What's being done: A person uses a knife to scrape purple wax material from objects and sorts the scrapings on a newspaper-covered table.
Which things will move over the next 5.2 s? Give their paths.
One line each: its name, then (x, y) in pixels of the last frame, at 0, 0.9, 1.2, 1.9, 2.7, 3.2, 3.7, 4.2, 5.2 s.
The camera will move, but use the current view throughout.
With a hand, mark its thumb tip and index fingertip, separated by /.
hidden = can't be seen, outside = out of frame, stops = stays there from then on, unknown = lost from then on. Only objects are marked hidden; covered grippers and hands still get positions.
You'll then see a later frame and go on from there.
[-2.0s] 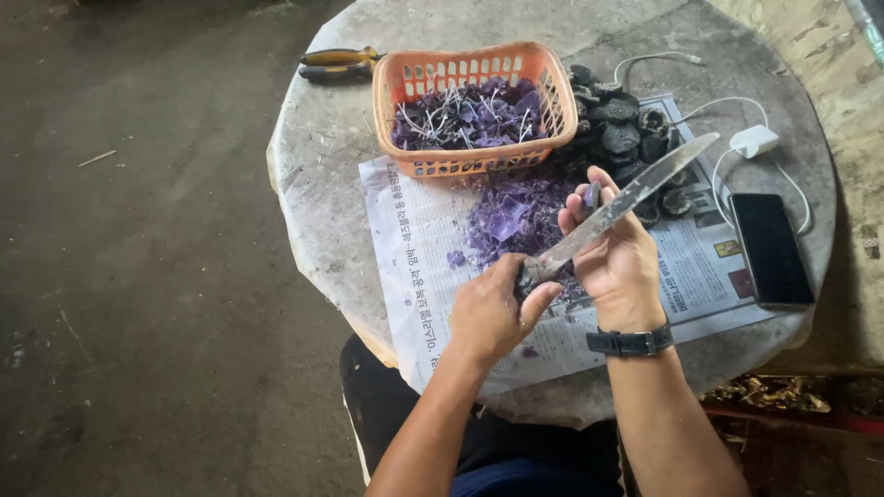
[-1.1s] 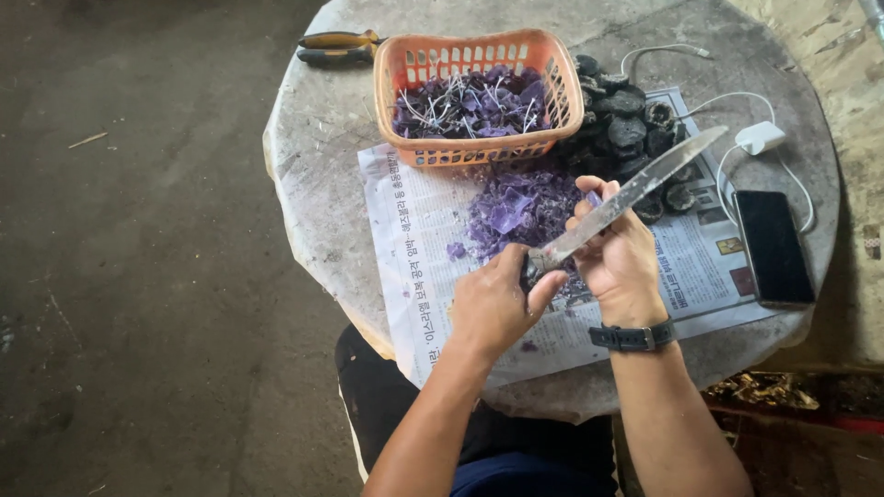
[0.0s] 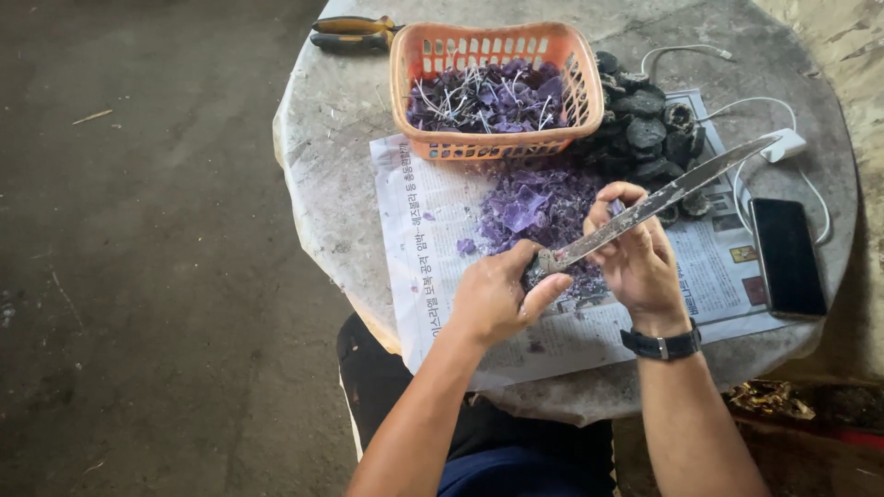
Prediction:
long knife with dark handle: (639, 211) (640, 217) (617, 207) (654, 227) (653, 216) (653, 224) (658, 235) (605, 200) (651, 232)
small round black wax-coated cap: (617, 213) (623, 223) (619, 220) (626, 212) (634, 210) (638, 224) (644, 224) (640, 218) (618, 237)
right hand: (637, 212)/(601, 193) (646, 216)/(612, 212) (652, 212)/(598, 199) (652, 231)/(605, 180) (640, 216)/(621, 185) (672, 224)/(629, 207) (674, 227)/(622, 212) (692, 201)/(631, 187) (621, 248)/(592, 205)

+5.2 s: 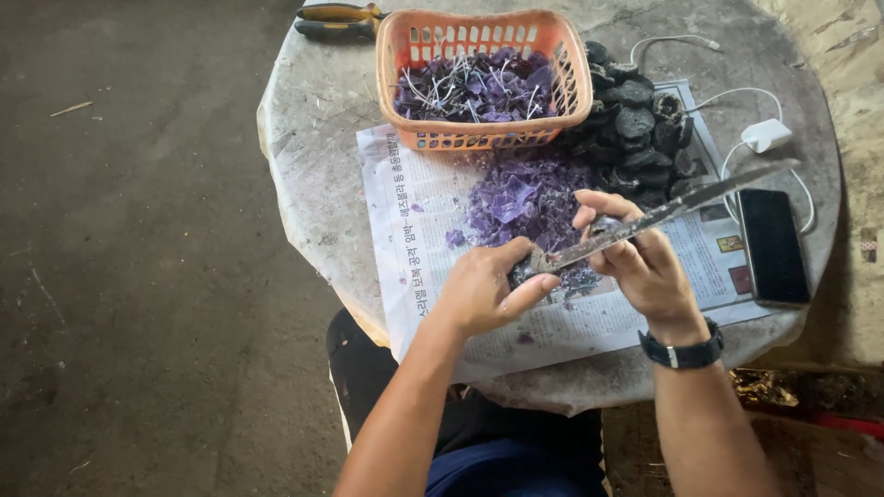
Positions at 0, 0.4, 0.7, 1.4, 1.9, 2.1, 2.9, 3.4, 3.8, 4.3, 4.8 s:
long knife with dark handle: (642, 224) (645, 232) (639, 217) (645, 221) (632, 214) (638, 216) (636, 211) (642, 216) (644, 219) (626, 212) (634, 237)
small round black wax-coated cap: (609, 229) (630, 237) (633, 237) (619, 234) (625, 232) (624, 233) (610, 246) (607, 246) (615, 244) (622, 236) (638, 245)
left hand: (552, 281)/(532, 267) (553, 275)/(520, 285) (555, 275)/(538, 273) (555, 281)/(538, 268) (551, 276)/(534, 268) (554, 276)/(538, 270) (556, 275)/(538, 265) (561, 279)/(537, 265) (562, 282)/(537, 267) (556, 275)/(537, 263) (568, 286)/(541, 271)
right hand: (613, 240)/(584, 197) (610, 252)/(578, 222) (597, 239)/(576, 225) (595, 241)/(584, 219) (611, 233)/(586, 211) (616, 231)/(594, 208) (639, 227)/(593, 224) (626, 226)/(596, 222) (626, 232)/(617, 218) (620, 248)/(618, 213) (616, 258)/(610, 229)

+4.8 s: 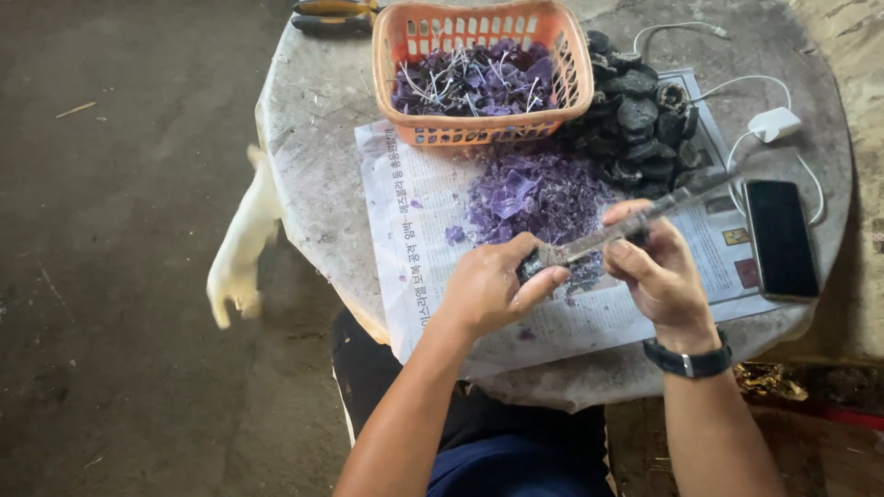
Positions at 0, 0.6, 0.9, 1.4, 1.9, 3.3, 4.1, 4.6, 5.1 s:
long knife with dark handle: (630, 224) (627, 238) (619, 253) (602, 238) (599, 245) (632, 303) (649, 289) (647, 266) (665, 244)
small round black wax-coated cap: (634, 232) (643, 226) (668, 244) (659, 271) (660, 285) (668, 290) (669, 277) (659, 265) (613, 235)
left hand: (563, 274)/(537, 260) (563, 284)/(548, 269) (564, 281)/(548, 271) (544, 282)/(527, 279) (555, 288)/(524, 277) (574, 317)/(567, 292) (565, 314)/(556, 282) (565, 307)/(547, 276) (588, 301)/(554, 271)
right hand: (612, 246)/(606, 216) (620, 250)/(614, 199) (655, 258)/(627, 219) (638, 277)/(635, 241) (652, 300)/(643, 256) (637, 307)/(643, 263) (624, 292)/(644, 249) (685, 266)/(636, 227) (653, 216)/(608, 209)

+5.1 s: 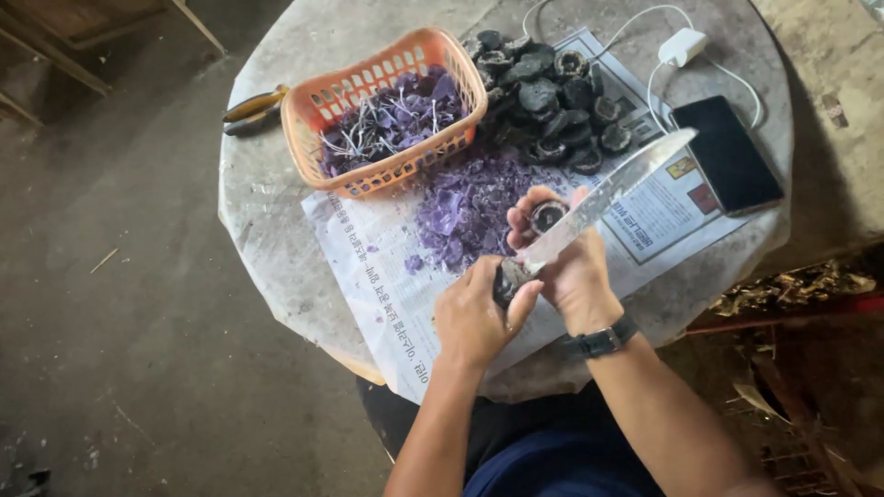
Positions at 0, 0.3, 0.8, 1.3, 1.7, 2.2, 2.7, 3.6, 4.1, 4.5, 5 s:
long knife with dark handle: (587, 211) (584, 210) (576, 203) (596, 217) (588, 213) (590, 211) (587, 198) (579, 209) (483, 191) (413, 204) (409, 200)
small round black wax-coated cap: (548, 217) (575, 217) (555, 213) (556, 211) (538, 216) (535, 215) (543, 212) (562, 218) (515, 74) hidden hidden
left hand: (537, 288)/(502, 270) (537, 286)/(500, 266) (527, 286)/(494, 266) (533, 296)/(501, 271) (528, 286)/(489, 289) (531, 285)/(492, 285) (534, 277)/(500, 267) (537, 285)/(503, 270) (489, 278)/(481, 267) (418, 284)/(440, 282) (412, 284)/(439, 271)
right hand: (578, 186)/(533, 195) (603, 201)/(559, 169) (600, 195)/(530, 172) (612, 185)/(543, 191) (609, 213)/(541, 204) (609, 209)/(534, 207) (606, 193)/(534, 202) (639, 192)/(550, 194) (500, 66)/(503, 63) (386, 68)/(391, 91) (398, 112)/(392, 91)

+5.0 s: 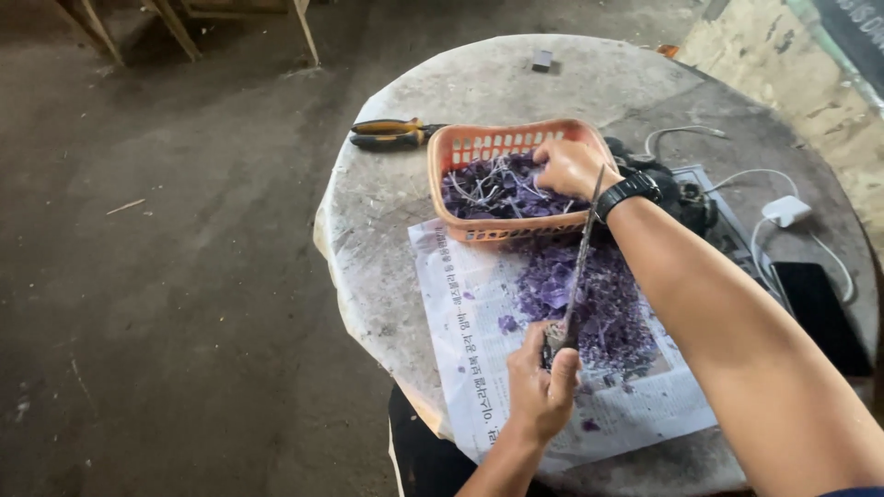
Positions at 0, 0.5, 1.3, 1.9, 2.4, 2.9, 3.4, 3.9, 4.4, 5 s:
long knife with dark handle: (579, 269) (574, 257) (714, 310) (689, 289) (711, 307) (709, 301) (672, 278) (674, 284) (672, 274) (704, 293)
small round black wax-coated cap: hidden (653, 229) (727, 306) (703, 312) (714, 307) (703, 313) (672, 297) (664, 278) (662, 270) (694, 277)
left hand: (572, 351)/(575, 343) (575, 335)/(582, 350) (650, 376)/(614, 352) (648, 358)/(608, 345) (660, 370)/(614, 349) (656, 365)/(614, 348) (645, 349)/(605, 338) (645, 353)/(607, 338) (636, 357)/(600, 338) (648, 367)/(605, 344)
right hand: (539, 180)/(534, 160) (664, 197)/(650, 201) (830, 301)/(725, 286) (795, 292)/(716, 274) (779, 284)/(713, 277) (779, 284)/(711, 271) (692, 293)/(681, 251) (693, 272)/(660, 247) (691, 283)/(658, 248) (740, 277)/(681, 247)

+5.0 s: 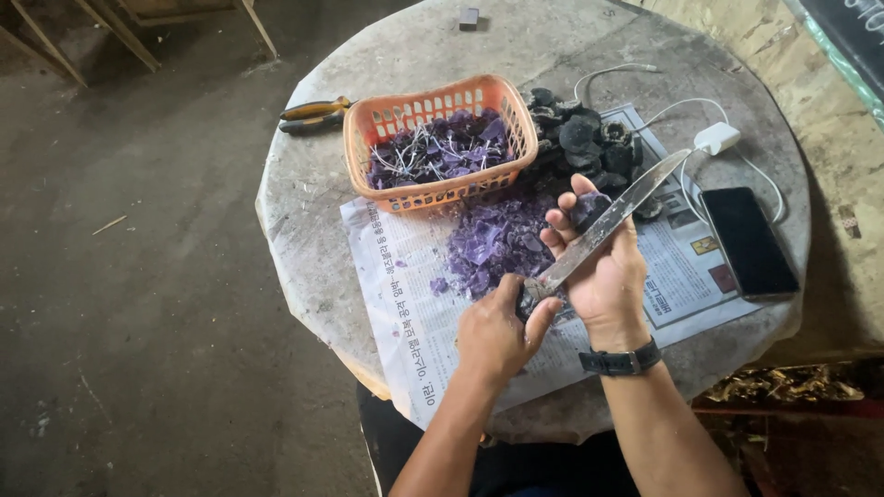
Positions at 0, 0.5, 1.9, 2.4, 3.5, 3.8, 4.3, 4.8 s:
long knife with dark handle: (604, 226) (600, 224) (581, 214) (598, 227) (614, 232) stops
small round black wax-coated cap: (590, 211) (594, 211) (595, 243) (586, 227) (592, 222) (594, 226) (600, 234) (604, 237)
right hand: (627, 204)/(577, 183) (628, 206)/(584, 181) (597, 216)/(592, 218) (609, 203)/(571, 210) (671, 214)/(582, 192) (656, 208)/(585, 206) (660, 206)/(596, 217) (652, 208)/(600, 207)

